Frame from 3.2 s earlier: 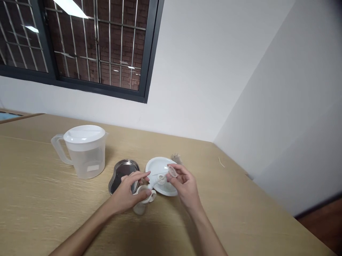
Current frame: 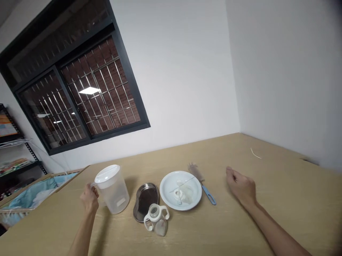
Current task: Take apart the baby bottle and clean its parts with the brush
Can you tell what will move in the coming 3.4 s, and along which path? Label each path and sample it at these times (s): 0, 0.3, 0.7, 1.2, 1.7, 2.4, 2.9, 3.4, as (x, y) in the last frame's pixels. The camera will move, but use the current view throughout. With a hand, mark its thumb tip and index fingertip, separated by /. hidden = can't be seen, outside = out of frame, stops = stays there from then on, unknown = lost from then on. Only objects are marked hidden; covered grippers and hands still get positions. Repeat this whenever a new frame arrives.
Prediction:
translucent pitcher with white lid: (113, 189) (115, 194) (119, 203) (129, 196) (132, 196) (134, 198) stops

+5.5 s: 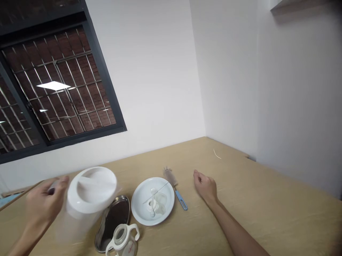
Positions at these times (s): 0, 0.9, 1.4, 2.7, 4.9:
translucent pitcher with white lid: (85, 205) (135, 176) (120, 188) (142, 179) hidden
left hand: (67, 183)/(65, 195) (146, 164)/(137, 166) (134, 173)/(122, 176) (156, 162)/(143, 163) unknown
right hand: (195, 172)/(195, 181) (195, 171)/(195, 180) (195, 172)/(195, 180) (196, 172)/(196, 181) (178, 200)/(183, 193)

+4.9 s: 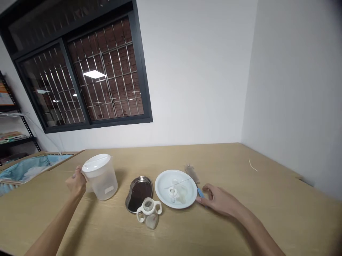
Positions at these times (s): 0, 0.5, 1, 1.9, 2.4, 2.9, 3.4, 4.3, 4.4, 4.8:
bottle brush with blue handle: (196, 183) (196, 184) (197, 184) (204, 177) (201, 165) (178, 178) (178, 180) (181, 180) (175, 184) (180, 181)
clear bottle cap: (182, 192) (182, 192) (182, 192) (183, 191) (171, 172) (149, 170) (150, 175) stops

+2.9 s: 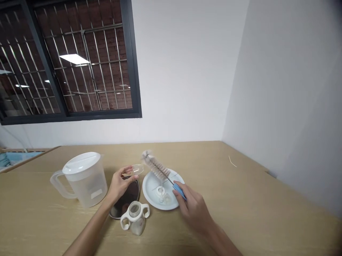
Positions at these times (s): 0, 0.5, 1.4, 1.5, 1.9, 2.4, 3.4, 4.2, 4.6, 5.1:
bottle brush with blue handle: (167, 177) (165, 180) (167, 180) (161, 185) (165, 181) (161, 184) (161, 184) (162, 183) (160, 184) (158, 184)
clear bottle cap: (137, 169) (137, 175) (135, 176) (136, 177) (135, 176) (133, 176) (131, 175) (130, 173) stops
left hand: (137, 175)/(133, 167) (137, 181)/(133, 172) (134, 183)/(130, 172) (134, 183)/(131, 173) (135, 183)/(131, 174) (133, 183)/(131, 174) (130, 181)/(130, 179) (126, 176)/(131, 179) (126, 177)/(128, 180) (128, 180)/(130, 177)
right hand: (177, 193)/(174, 183) (175, 195)/(172, 186) (175, 195)/(173, 186) (173, 199)/(169, 189) (175, 196)/(172, 187) (174, 198)/(171, 189) (172, 199)/(169, 190) (172, 201)/(170, 191) stops

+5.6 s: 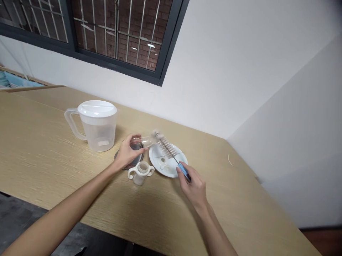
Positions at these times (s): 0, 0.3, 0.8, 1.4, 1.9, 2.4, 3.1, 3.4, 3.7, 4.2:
bottle brush with blue handle: (172, 155) (175, 156) (175, 155) (173, 157) (175, 156) (177, 154) (175, 156) (179, 153) (174, 155) (176, 155)

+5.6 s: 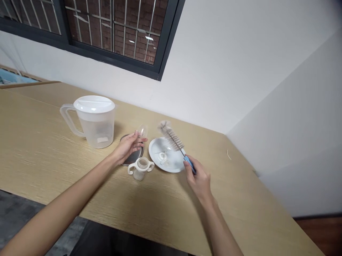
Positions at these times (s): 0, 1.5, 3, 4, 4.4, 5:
bottle brush with blue handle: (178, 146) (172, 151) (174, 150) (176, 149) (176, 150) (170, 156)
clear bottle cap: (143, 132) (145, 139) (140, 138) (144, 137) (141, 139) (141, 142)
left hand: (139, 132)/(143, 137) (146, 145)/(140, 130) (143, 146)/(139, 130) (143, 144)/(141, 131) (143, 145)/(141, 131) (144, 152)/(142, 134)
right hand: (185, 163)/(184, 156) (181, 165)/(180, 157) (182, 164)/(180, 157) (184, 164)/(182, 157) (184, 163)/(181, 159) (179, 167)/(175, 163)

